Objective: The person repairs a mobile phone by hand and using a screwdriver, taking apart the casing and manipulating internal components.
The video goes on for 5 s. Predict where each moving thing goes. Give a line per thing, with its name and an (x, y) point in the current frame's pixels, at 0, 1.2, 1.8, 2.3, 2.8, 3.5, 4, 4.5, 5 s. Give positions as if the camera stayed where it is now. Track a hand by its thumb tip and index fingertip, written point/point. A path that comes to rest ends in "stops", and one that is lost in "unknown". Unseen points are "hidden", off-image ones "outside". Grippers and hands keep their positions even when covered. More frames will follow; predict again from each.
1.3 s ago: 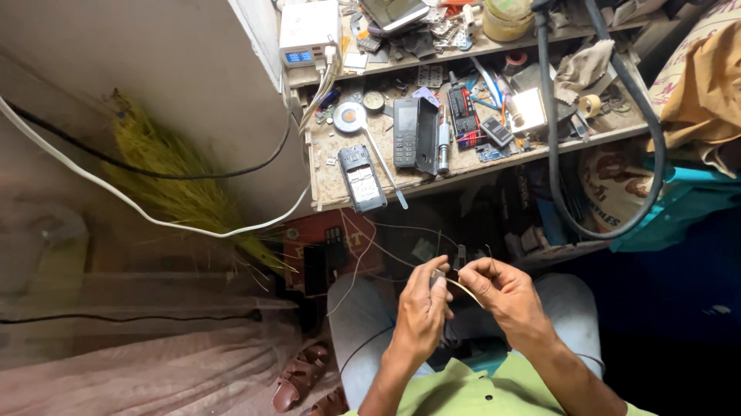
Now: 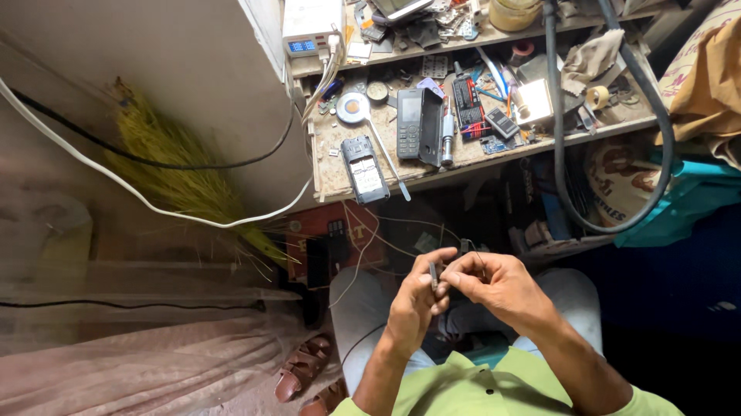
small flat phone battery: (433, 275) (432, 273) (422, 278) (428, 287) (429, 289) (428, 293) (429, 295) (428, 297) (412, 293)
thin beige cable with red and black leads: (410, 254) (395, 248) (444, 274) (437, 257) (448, 260) (447, 261) (450, 262) (449, 258) (373, 272)
left hand: (425, 277)/(450, 252) (442, 286)/(437, 241) (433, 290)/(435, 272) (438, 301)/(444, 279) (441, 306)/(443, 278) (439, 308)/(440, 278) (439, 310)/(442, 283) (437, 309)/(435, 295) (416, 301)/(411, 290)
right hand: (454, 278)/(449, 281) (451, 283)/(454, 286) (468, 279)/(451, 270) (466, 279)/(458, 269) (461, 310)/(449, 297) (459, 313)/(448, 301) (457, 317)/(450, 302) (455, 320)/(450, 303) (494, 299)/(491, 281)

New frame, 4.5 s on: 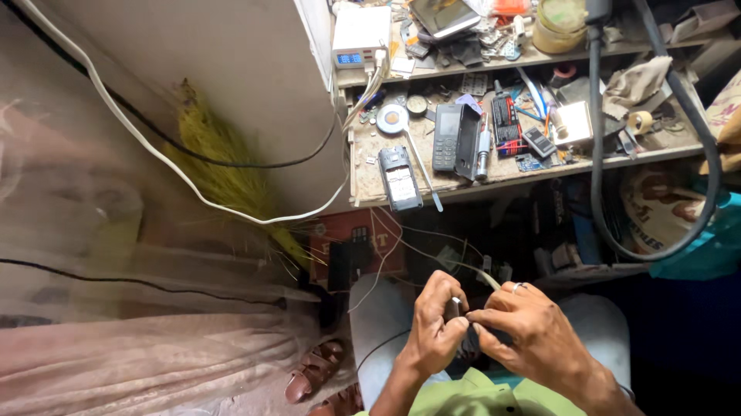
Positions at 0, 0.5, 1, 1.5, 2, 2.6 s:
small flat phone battery: (453, 307) (435, 303) (350, 210) (349, 173) (418, 288) (433, 292)
thin beige cable with red and black leads: (477, 270) (398, 278) (386, 260) (388, 220) (437, 282) (452, 285)
left hand: (462, 320)/(460, 306) (439, 311)/(435, 300) (360, 218)/(356, 212) (360, 181)/(355, 178) (428, 299)/(423, 283) (448, 301)/(439, 284)
right hand: (479, 333)/(475, 315) (518, 317)/(516, 299) (558, 344)/(564, 340) (554, 334)/(558, 329) (447, 319)/(433, 299) (460, 302)/(454, 305)

